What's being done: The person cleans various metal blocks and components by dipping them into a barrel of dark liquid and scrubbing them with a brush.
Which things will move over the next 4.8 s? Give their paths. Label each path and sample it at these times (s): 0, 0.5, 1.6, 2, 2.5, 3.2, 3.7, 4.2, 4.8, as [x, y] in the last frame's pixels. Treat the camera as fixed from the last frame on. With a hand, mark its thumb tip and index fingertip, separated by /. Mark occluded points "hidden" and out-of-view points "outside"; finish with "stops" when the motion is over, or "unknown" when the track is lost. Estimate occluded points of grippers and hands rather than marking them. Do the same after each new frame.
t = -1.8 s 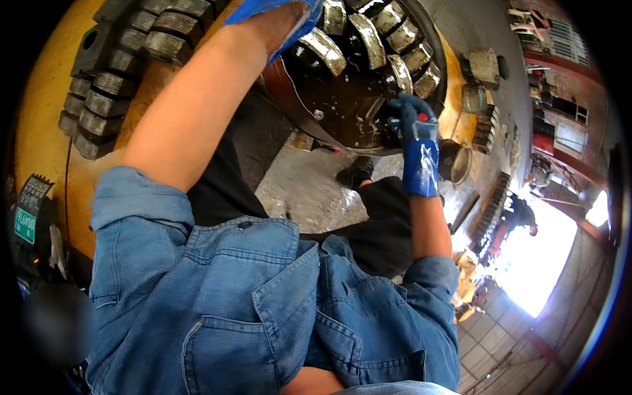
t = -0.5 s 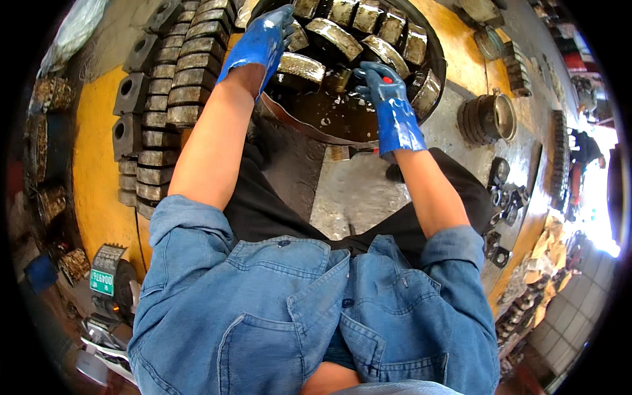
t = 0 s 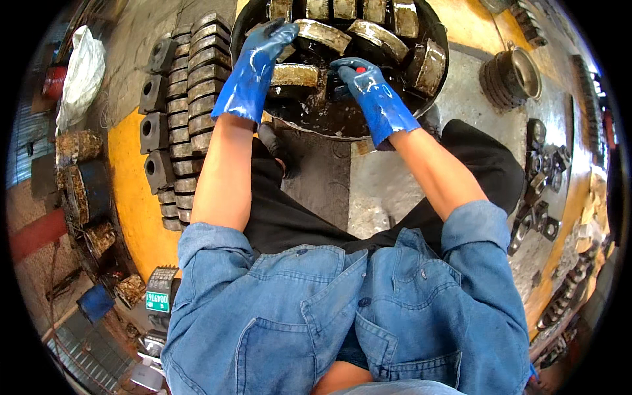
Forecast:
paintbrush with red-tipped handle: [338, 81] [357, 70] hidden hidden hidden hidden [367, 75] [383, 77] [389, 75]
curved metal block with bolt holes: [293, 76] [278, 76] [339, 92] [362, 100] [339, 85] [322, 85] [348, 84] stops
left hand: [295, 29]/[286, 22] [320, 90]/[323, 61] [322, 106]/[327, 91] [332, 100]/[353, 82] [309, 95]/[321, 66] [299, 96]/[312, 70] [331, 103]/[341, 66] [337, 105]/[347, 62] [335, 103]/[345, 69]
right hand: [338, 69]/[332, 64] [363, 59]/[354, 55] [401, 32]/[397, 16] [399, 35]/[391, 26] [407, 41]/[405, 43] [408, 57]/[412, 62] [358, 51]/[353, 43] [375, 55]/[376, 56] [371, 64]/[364, 57]

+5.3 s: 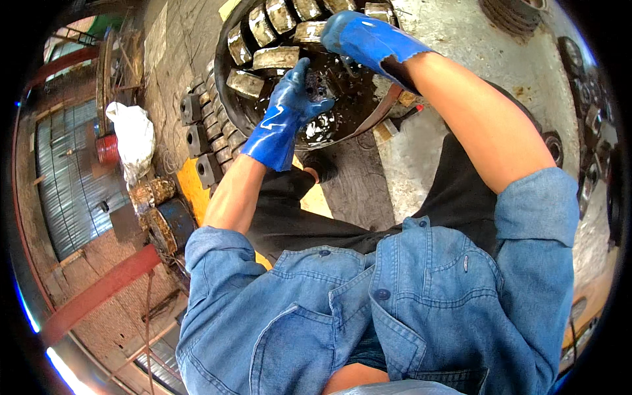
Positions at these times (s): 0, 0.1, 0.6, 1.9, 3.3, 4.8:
paintbrush with red-tipped handle: [348, 63] [356, 63] [337, 59] [298, 88] [303, 56] [305, 76]
curved metal block with bolt holes: [322, 83] [327, 83] [304, 97] [308, 89] stops
left hand: [337, 98]/[314, 60] [327, 101]/[303, 65] [306, 119]/[276, 86] [312, 111]/[279, 76] [305, 112]/[273, 81] [313, 104]/[274, 79]
right hand: [338, 46]/[344, 43] [335, 50]/[334, 48] [329, 63]/[330, 62] [305, 94]/[290, 96] [292, 51]/[291, 48] [293, 63]/[295, 63]

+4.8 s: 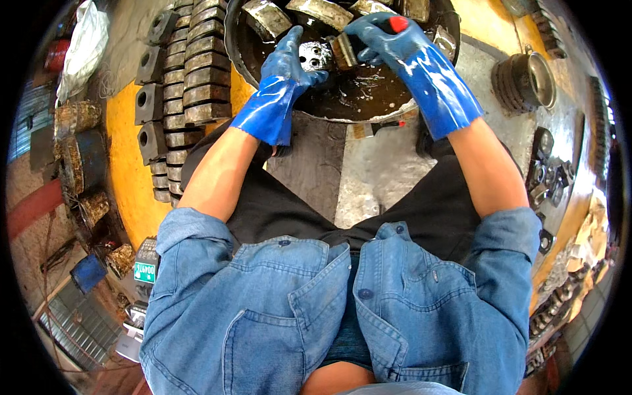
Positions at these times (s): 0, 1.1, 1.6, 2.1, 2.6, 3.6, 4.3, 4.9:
paintbrush with red-tipped handle: [357, 44] [337, 29] [332, 42] [374, 43] [378, 60] [365, 47] [354, 77] [368, 61]
right hand: [357, 26]/[353, 27] [334, 16]/[327, 22] [333, 18]/[326, 24] [371, 25]/[365, 26] [364, 46]/[364, 50] [361, 41]/[357, 36] [354, 87]/[343, 81] [369, 68]/[363, 60]

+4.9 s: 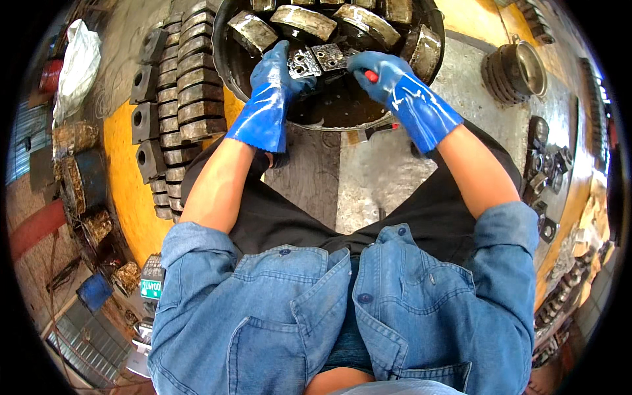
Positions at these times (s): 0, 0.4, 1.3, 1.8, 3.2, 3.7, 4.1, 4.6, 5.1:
paintbrush with red-tipped handle: [357, 67] [340, 73] [315, 88] [370, 67] [324, 49] [378, 74] [356, 54] [329, 40] [364, 47]
left hand: [311, 79]/[286, 42] [309, 85]/[287, 42] [304, 87]/[282, 46] [302, 81]/[289, 36] [310, 80]/[288, 37] [306, 80]/[284, 38] [307, 79]/[285, 37] [299, 84]/[275, 41] [307, 83]/[283, 40]
right hand: [358, 74]/[353, 67] [342, 82]/[331, 75] [323, 100]/[306, 100] [366, 73]/[360, 67] [330, 32]/[320, 34] [370, 60]/[367, 61] [358, 34]/[352, 35] [335, 20]/[329, 28] [367, 32]/[362, 31]

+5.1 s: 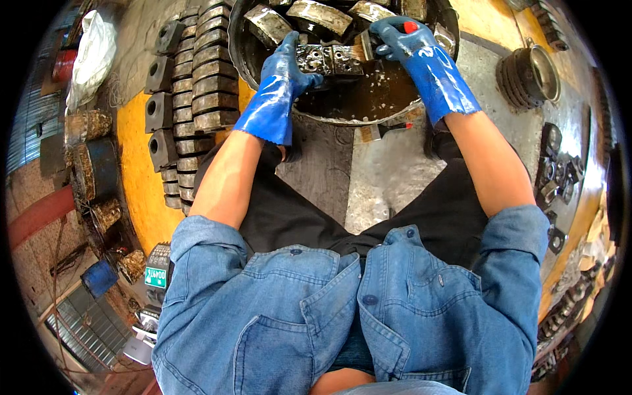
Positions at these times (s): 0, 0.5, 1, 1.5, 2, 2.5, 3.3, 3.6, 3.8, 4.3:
paintbrush with red-tipped handle: [375, 42] [381, 56] [338, 37] [337, 47] [340, 41] [341, 42] [333, 40] [343, 51] [350, 42] [366, 47]
left hand: [319, 78]/[296, 35] [327, 75]/[300, 40] [332, 74]/[294, 34] [326, 75]/[291, 37] [331, 75]/[292, 37] [327, 75]/[291, 38] [331, 76]/[293, 36] [325, 75]/[293, 37] [328, 74]/[297, 36] [321, 79]/[295, 37]
right hand: [378, 27]/[374, 27] [370, 44]/[370, 49] [353, 12]/[344, 18] [343, 28]/[335, 37] [344, 28]/[336, 28] [344, 37]/[335, 35] [340, 43]/[330, 36] [348, 33]/[344, 36] [354, 22]/[350, 31] [365, 22]/[367, 32]

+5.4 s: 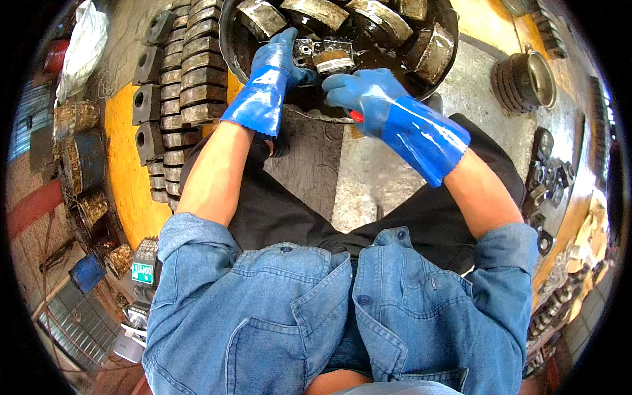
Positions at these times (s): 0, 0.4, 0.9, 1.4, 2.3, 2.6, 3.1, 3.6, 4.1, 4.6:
paintbrush with red-tipped handle: [339, 75] [351, 63] [347, 43] [365, 56] [352, 57] [361, 41] [390, 33] [362, 38] [350, 41] [376, 38]
curved metal block with bolt holes: [322, 53] [328, 54] [325, 53] [329, 55] [325, 55] [330, 50] [330, 54] [306, 51] [310, 52] [316, 54]
left hand: [312, 74]/[293, 30] [317, 73]/[297, 29] [321, 73]/[300, 31] [321, 72]/[303, 32] [331, 71]/[304, 39] [332, 68]/[307, 34] [305, 69]/[318, 31] [278, 59]/[271, 27] [289, 59]/[278, 36] [312, 41]/[291, 46]
right hand: [357, 105]/[336, 100] [361, 86]/[345, 80] [358, 69]/[341, 63] [377, 71]/[361, 65] [351, 46]/[346, 45] [371, 26]/[362, 27] [398, 20]/[391, 23] [370, 31]/[359, 29] [356, 44]/[345, 36] [379, 43]/[367, 35]

